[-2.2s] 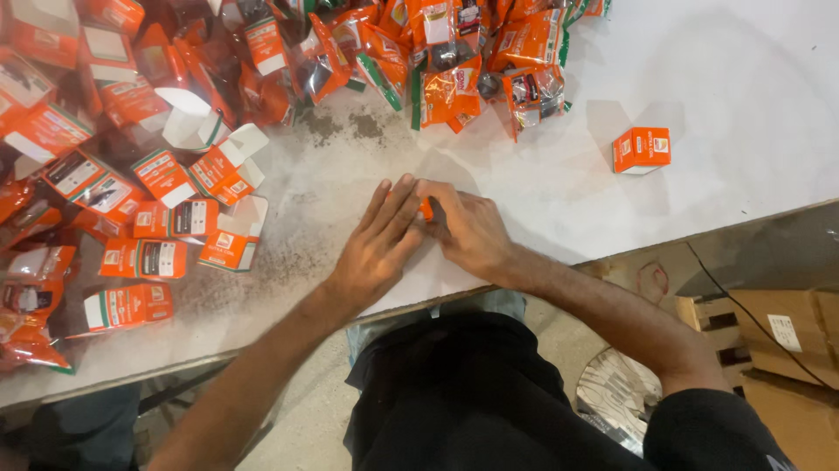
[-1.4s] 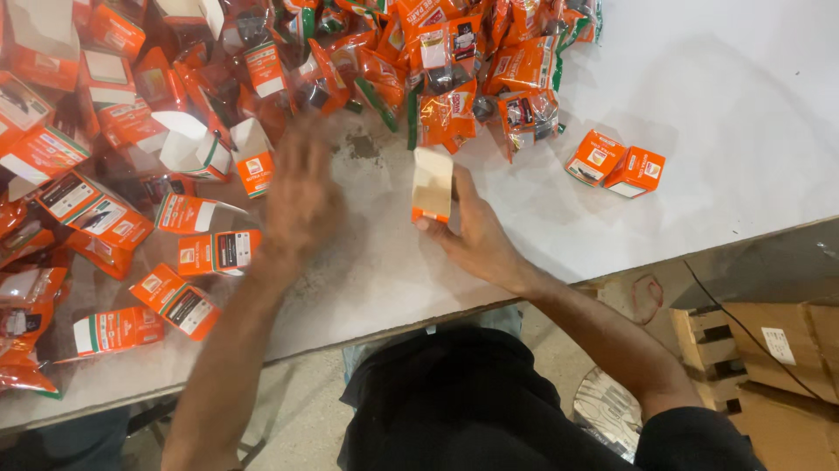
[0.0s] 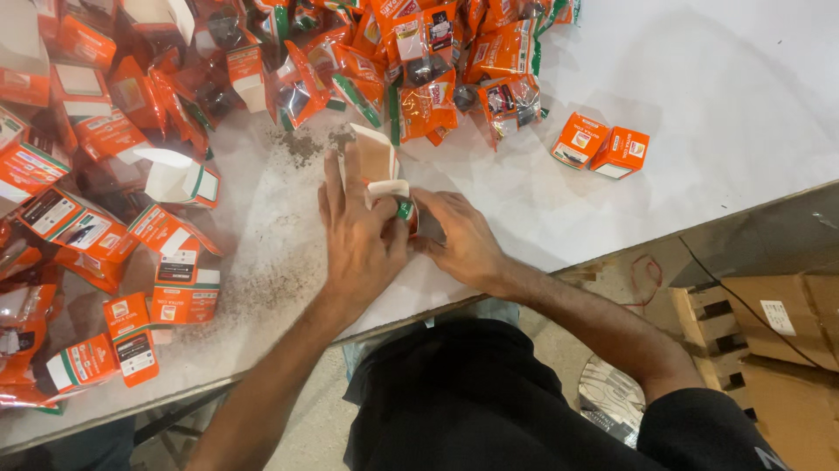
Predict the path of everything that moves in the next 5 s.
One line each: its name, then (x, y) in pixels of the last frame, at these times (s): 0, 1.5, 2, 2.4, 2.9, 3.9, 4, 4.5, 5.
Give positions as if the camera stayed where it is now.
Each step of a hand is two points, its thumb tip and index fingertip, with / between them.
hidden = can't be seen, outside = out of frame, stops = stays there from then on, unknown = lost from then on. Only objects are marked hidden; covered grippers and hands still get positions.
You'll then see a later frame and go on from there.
small orange carton: (392, 212) (402, 225) (546, 163) (583, 169) stops
small orange carton: (371, 157) (371, 157) (371, 157) (433, 201) (417, 187) (381, 204) stops
orange and green plastic pouch: (425, 107) (425, 107) (425, 107) (425, 107) (354, 146) (382, 202) (380, 202) (375, 200) (382, 214)
left hand: (399, 223)/(397, 210) (403, 255)/(392, 238) (363, 194)/(363, 149) (402, 135)/(416, 77) (350, 163)/(338, 129) (386, 208)/(372, 180) (390, 208)/(364, 176) (388, 207)/(386, 190) (383, 199)/(386, 195)
right hand: (412, 246)/(412, 191) (411, 246)/(414, 208) (499, 202)/(528, 156) (438, 232)/(453, 182) (422, 225)/(431, 170) (403, 230)/(393, 179) (403, 228)/(392, 179) (402, 235)/(391, 184) (407, 225)/(393, 186)

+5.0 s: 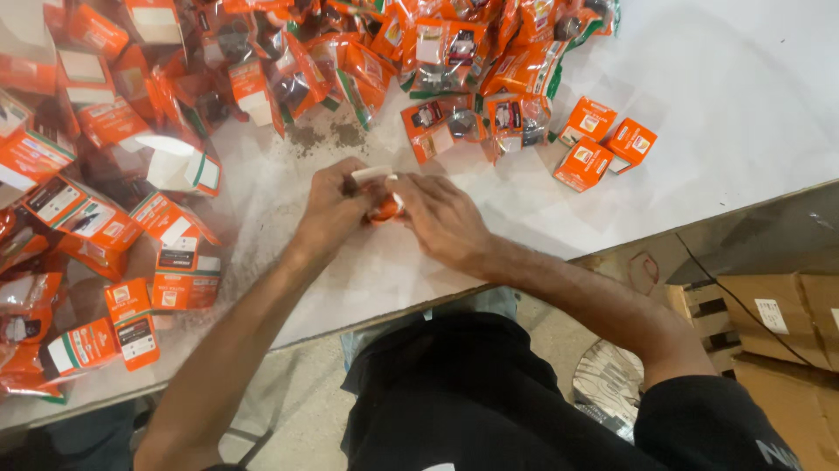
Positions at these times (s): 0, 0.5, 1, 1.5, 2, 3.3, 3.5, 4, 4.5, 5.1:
small orange carton: (379, 196) (388, 196) (386, 203) (392, 201) (389, 204) (665, 96) stops
small orange carton: (185, 275) (185, 275) (185, 275) (185, 275) (185, 275) (453, 200) (454, 202) (391, 197) stops
orange and green plastic pouch: (439, 126) (439, 126) (439, 126) (439, 126) (439, 126) (464, 125) (454, 129) (398, 215) (387, 207) (391, 204)
left hand: (384, 192)/(387, 188) (381, 196)/(386, 169) (395, 232)/(388, 190) (381, 223)/(380, 212) (386, 239)/(395, 214) (465, 138)/(478, 101) (448, 135)/(462, 103) (394, 232)/(394, 203) (386, 195)/(365, 166) (384, 200)/(387, 190)
right hand: (407, 219)/(393, 180) (404, 231)/(400, 200) (404, 219)/(410, 185) (398, 225)/(400, 179) (400, 231)/(374, 178) (453, 230)/(456, 183) (455, 232)/(458, 185) (406, 238)/(406, 190) (407, 236)/(407, 179) (416, 230)/(394, 188)

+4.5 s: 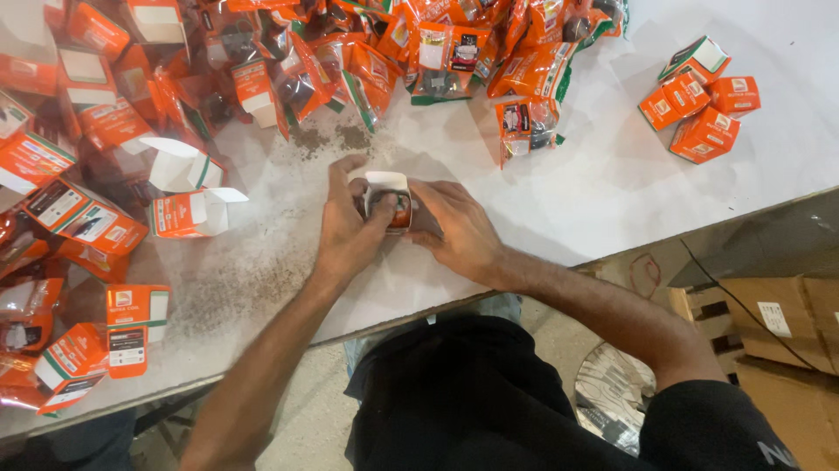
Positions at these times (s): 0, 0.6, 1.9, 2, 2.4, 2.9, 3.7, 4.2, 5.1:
small orange carton: (388, 204) (390, 202) (517, 172) stops
small orange carton: (190, 213) (190, 213) (193, 208) (269, 201) (413, 193) (420, 199) (415, 191) (413, 198) (406, 201)
orange and green plastic pouch: (368, 81) (368, 81) (368, 81) (368, 81) (372, 67) (376, 224) (408, 200) (412, 211) (401, 208)
left hand: (390, 198)/(368, 168) (387, 203)/(390, 193) (215, 207)/(197, 197) (270, 200)/(264, 195) (393, 96)/(380, 49) (385, 228)/(348, 228) (419, 205)/(410, 195) (394, 227)/(391, 207) (394, 206)/(366, 177)
right hand: (410, 239)/(411, 182) (419, 233)/(398, 191) (419, 246)/(420, 195) (382, 268)/(386, 192) (418, 222)/(432, 176) (416, 236)/(421, 191) (417, 229)/(416, 186) (417, 236)/(419, 189) (413, 237)/(420, 193)

